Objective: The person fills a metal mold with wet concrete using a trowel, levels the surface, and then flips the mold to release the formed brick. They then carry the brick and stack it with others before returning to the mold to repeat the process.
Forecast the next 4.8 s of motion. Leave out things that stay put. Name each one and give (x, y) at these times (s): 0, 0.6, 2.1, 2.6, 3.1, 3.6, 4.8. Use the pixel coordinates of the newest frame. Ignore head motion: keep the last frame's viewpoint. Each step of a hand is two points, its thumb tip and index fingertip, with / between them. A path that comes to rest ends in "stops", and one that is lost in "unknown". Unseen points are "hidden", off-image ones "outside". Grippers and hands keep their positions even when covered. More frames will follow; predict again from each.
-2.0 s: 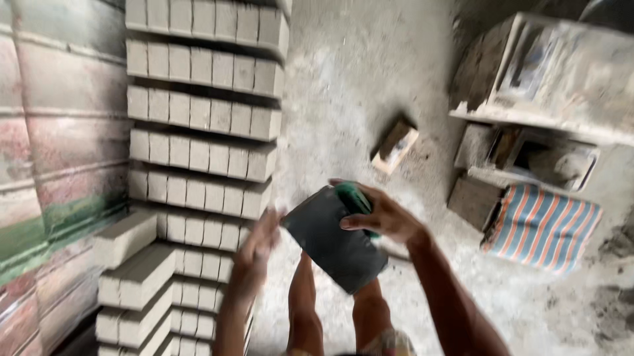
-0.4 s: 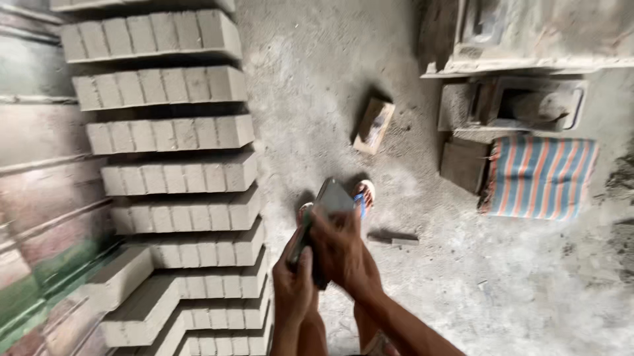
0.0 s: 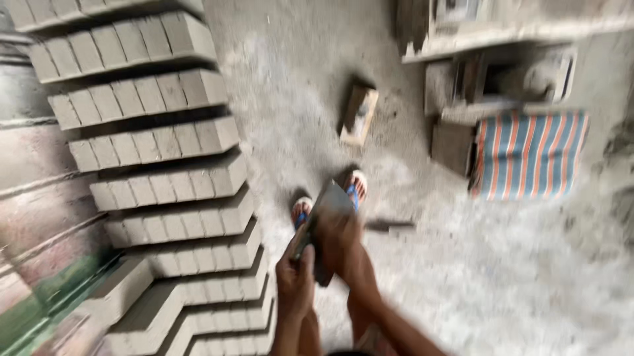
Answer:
dark rectangular base plate: (327, 225) (353, 252) outside outside outside outside outside
green scrub brush: (300, 243) (327, 251) hidden hidden hidden hidden hidden
metal brick mold with handles: (523, 77) (523, 77) (523, 77) (523, 77) (523, 77) (523, 77) (526, 90)
left hand: (312, 255)/(309, 234) (341, 248)/(345, 233) outside outside outside outside (471, 80)/(471, 95)
right hand: (338, 210)/(344, 222) (420, 211)/(410, 209) outside outside outside outside (586, 75)/(592, 84)

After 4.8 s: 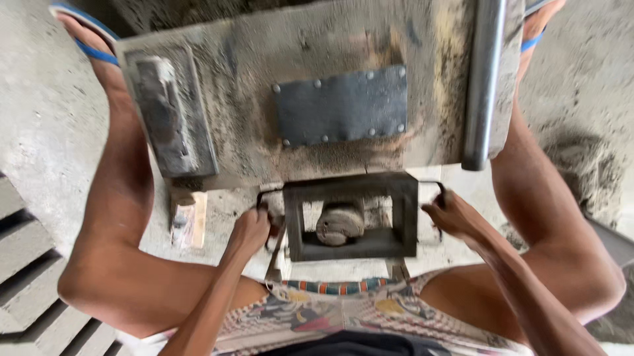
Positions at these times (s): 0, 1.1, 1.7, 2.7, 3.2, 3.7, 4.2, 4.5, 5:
metal brick mold with handles: (350, 218) (343, 63) (343, 70) stops
flat metal scraper plate: outside outside outside outside outside outside outside outside (361, 74)
left hand: (265, 211)/(272, 228) (185, 54)/(213, 84) outside outside outside outside outside outside (270, 27)/(283, 19)
right hand: (422, 206)/(436, 214) (509, 1)/(482, 39) outside outside outside outside outside (498, 33)/(446, 16) (434, 75)/(425, 69)

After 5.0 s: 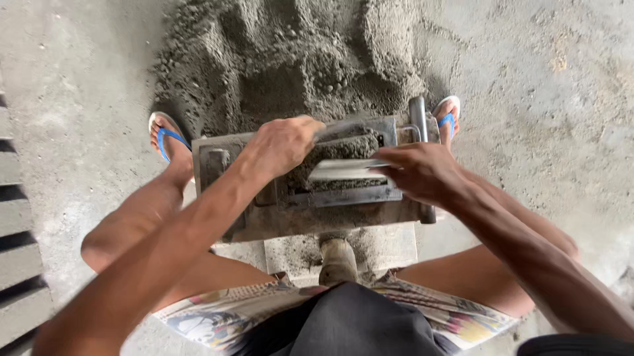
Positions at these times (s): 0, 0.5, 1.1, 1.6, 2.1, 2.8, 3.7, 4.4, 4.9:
flat metal scraper plate: (335, 130) (290, 141) (337, 130) (344, 144) (302, 136) (352, 151) (310, 46) (304, 79) (304, 79)
flat metal scraper plate: (352, 169) (355, 125) (340, 204) (339, 178) (340, 139) (338, 184) (348, 42) (351, 73) (351, 73)
left hand: (308, 147)/(312, 144) (297, 180)/(287, 164) (317, 153)/(324, 143) (316, 151)/(337, 140) (303, 183)/(290, 157) (321, 165)/(346, 153) (301, 68)/(298, 53) (254, 149)/(250, 153) (118, 135)/(126, 121)
right hand: (388, 170)/(384, 167) (388, 151)/(366, 139) (372, 197)/(371, 205) (380, 179)/(374, 177) (380, 148)/(357, 142) (377, 178)/(373, 178) (365, 67)/(365, 65) (415, 141)/(416, 139) (368, 81)/(373, 99)

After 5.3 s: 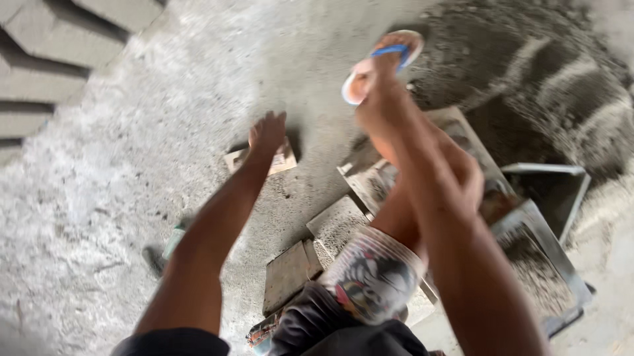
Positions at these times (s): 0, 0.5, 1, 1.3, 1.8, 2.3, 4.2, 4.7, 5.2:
wooden press block with handle: (261, 159) (277, 149) (631, 268) (607, 334) (562, 312) (577, 335) (543, 305) (546, 313) (563, 313)
steel pipe: (544, 342) (544, 342) (544, 342) (542, 339) outside outside outside outside outside
left hand: (283, 138)/(290, 117) (284, 162)/(281, 137) (631, 301)/outside outside/(618, 337) (552, 351)/(582, 327) outside/(600, 325) (489, 294)/(539, 258) (498, 309)/(550, 268) (527, 335)/(560, 284)
right hand: (365, 102)/(365, 73) (332, 116)/(337, 115) outside (541, 321)/(543, 326) (567, 337)/(557, 341) outside (574, 355)/(524, 346) outside outside

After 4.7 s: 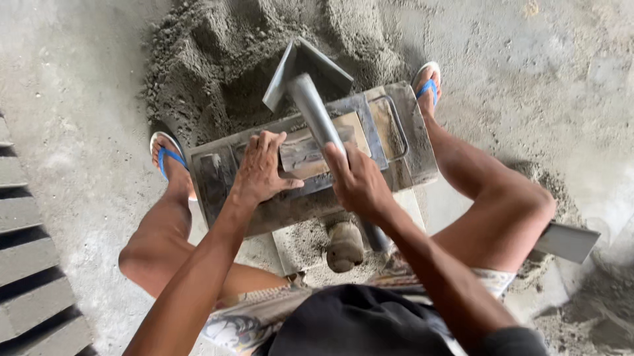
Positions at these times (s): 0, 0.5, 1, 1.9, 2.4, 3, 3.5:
wooden press block with handle: (320, 146) (320, 134) (321, 137) (200, 119) (235, 169) stops
steel pipe: (339, 158) (403, 139) (484, 190) stops
left hand: (307, 184)/(285, 131) (331, 170)/(308, 121) (341, 155)/(326, 128) (236, 121)/(211, 92) (289, 114)/(265, 90) (370, 144)/(370, 112) (441, 95)/(416, 63)
right hand: (330, 148)/(335, 174) (390, 133)/(386, 162) (374, 118)/(362, 124) (232, 98)/(222, 84) (278, 108)/(268, 91) (376, 116)/(385, 85) (566, 119)/(563, 112)

